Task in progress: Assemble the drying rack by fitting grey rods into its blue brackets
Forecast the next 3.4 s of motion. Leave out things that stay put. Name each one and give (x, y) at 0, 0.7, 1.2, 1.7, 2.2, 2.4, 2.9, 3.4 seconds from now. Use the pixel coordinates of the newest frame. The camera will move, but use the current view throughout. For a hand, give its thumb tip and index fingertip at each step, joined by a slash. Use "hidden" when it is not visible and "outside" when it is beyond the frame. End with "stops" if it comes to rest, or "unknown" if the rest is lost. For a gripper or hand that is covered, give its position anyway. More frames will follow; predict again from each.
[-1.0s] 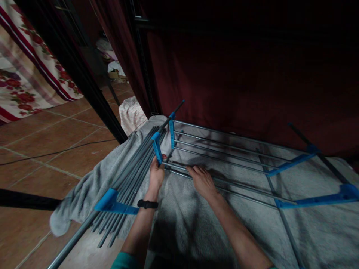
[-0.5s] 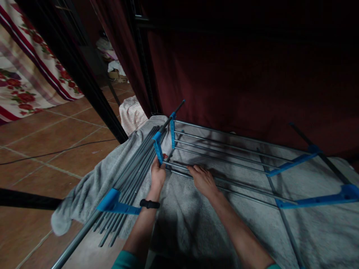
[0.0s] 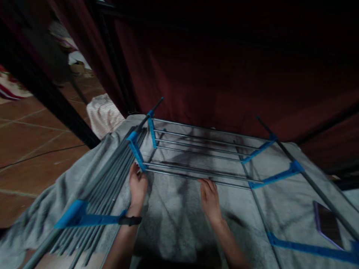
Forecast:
left hand: (142, 174)/(137, 163) (178, 175)/(179, 173) (177, 175)/(179, 173) (177, 175)/(179, 173) (177, 175)/(180, 174) (177, 175)/(180, 173) (180, 176)/(182, 173) (149, 171)/(137, 163)
right hand: (203, 188)/(197, 180) (252, 192)/(252, 185) unknown

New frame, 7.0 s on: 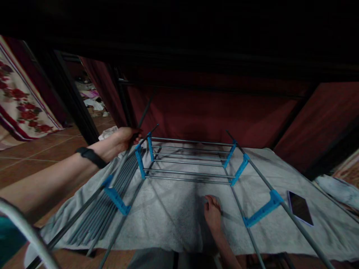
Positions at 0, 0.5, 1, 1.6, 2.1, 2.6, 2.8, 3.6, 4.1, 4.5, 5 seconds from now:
grey metal rod: hidden (186, 160) (179, 164) (184, 181) (186, 191) (186, 191) (186, 192) (188, 195) (191, 195) (188, 194) (188, 194)
right hand: (208, 205)/(204, 199) (209, 207)/(208, 205) (216, 189)/(217, 186) (235, 189)/(235, 188) (241, 189)/(243, 189) (240, 191)/(240, 191) (235, 192)/(236, 192) (228, 199)/(229, 198) (226, 199)/(227, 199) (219, 201)/(220, 200) (221, 199)/(222, 202)

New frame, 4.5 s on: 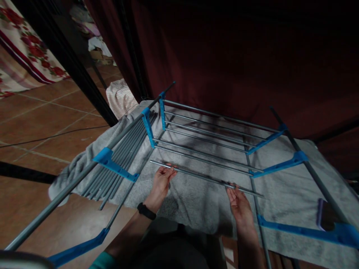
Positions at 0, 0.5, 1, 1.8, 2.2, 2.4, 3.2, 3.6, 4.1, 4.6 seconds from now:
grey metal rod: (200, 176) (200, 176) (201, 177) (200, 171) (194, 166) (188, 162) (181, 140) (193, 110) (289, 162) (226, 173)
left hand: (175, 167)/(171, 167) (169, 163)/(168, 166) (163, 160)/(163, 162) (180, 161)/(178, 159) (189, 164)/(186, 159) (195, 166)/(192, 160) (208, 171)/(209, 168) (208, 167)/(210, 162) (210, 177)/(217, 174) (202, 179)/(208, 174)
right hand: (235, 192)/(235, 190) (235, 189)/(235, 191) (236, 189)/(237, 192) (238, 188)/(238, 189) (232, 187)/(233, 187) (226, 185)/(228, 185) (211, 184)/(209, 182) (219, 185)/(215, 184) (236, 182)/(234, 176) (248, 179)/(246, 172)

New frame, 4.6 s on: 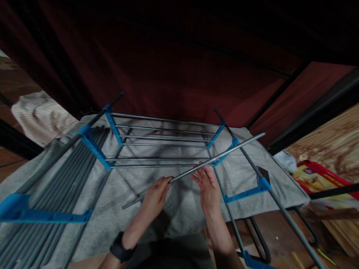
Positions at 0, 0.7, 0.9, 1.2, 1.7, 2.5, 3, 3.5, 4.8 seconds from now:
grey metal rod: (188, 173) (177, 181) (175, 182) (175, 181) (171, 182) (167, 183) (170, 183) (173, 182) (175, 182)
left hand: (169, 186)/(174, 179) (161, 191)/(162, 185) (160, 190)/(159, 186) (159, 191)/(155, 187) (148, 192)/(145, 189) (142, 194)/(139, 191) (147, 193)/(144, 189) (144, 193)/(142, 189) (150, 190)/(150, 189)
right hand: (203, 171)/(202, 166) (218, 165)/(217, 161) (217, 166)/(216, 163) (216, 166)/(215, 165) (221, 165)/(218, 162) (221, 166)/(220, 165) (214, 169)/(214, 167) (214, 170)/(214, 170) (191, 179)/(192, 178)

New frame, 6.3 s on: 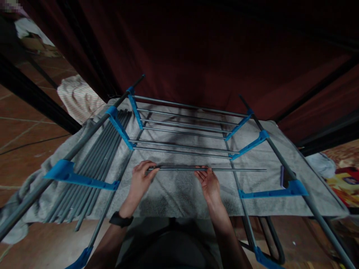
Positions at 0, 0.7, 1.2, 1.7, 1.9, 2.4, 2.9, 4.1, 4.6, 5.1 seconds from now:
grey metal rod: (203, 170) (201, 169) (201, 170) (199, 170) (199, 170) (194, 170) (188, 170) (179, 167) stops
left hand: (159, 168)/(156, 166) (144, 164)/(151, 165) (144, 165)/(150, 165) (158, 166)/(163, 168) (156, 166)/(160, 167) (164, 167)/(163, 168) (165, 168)/(164, 167) (160, 163)/(161, 161) (145, 158)/(149, 156) (128, 151)/(134, 150)
right hand: (209, 166)/(204, 169) (207, 166)/(203, 168) (207, 167)/(203, 169) (203, 167)/(199, 168) (202, 168)/(198, 168) (198, 170)/(199, 170) (198, 170)/(199, 171) (209, 171)/(209, 171) (221, 174)/(221, 173) (223, 176)/(225, 174)

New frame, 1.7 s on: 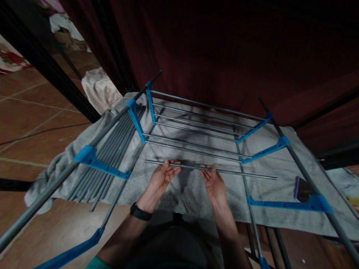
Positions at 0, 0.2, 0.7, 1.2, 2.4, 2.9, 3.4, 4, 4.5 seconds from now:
grey metal rod: (209, 170) (210, 170) (205, 170) (199, 169) (189, 164) (186, 161) (188, 162) (180, 157) (175, 152)
left hand: (168, 161)/(173, 163) (167, 160)/(170, 162) (174, 163)/(173, 164) (176, 163)/(175, 162) (172, 159)/(173, 157) (159, 152)/(162, 150) (144, 144)/(149, 143) (136, 133)/(140, 134) (157, 141)/(156, 135)
right hand: (213, 168)/(209, 168) (212, 168)/(209, 168) (208, 170)/(209, 170) (208, 170)/(209, 171) (218, 172)/(218, 172) (230, 177)/(231, 175) (232, 179)/(234, 177) (232, 181)/(233, 181) (227, 182)/(228, 179)

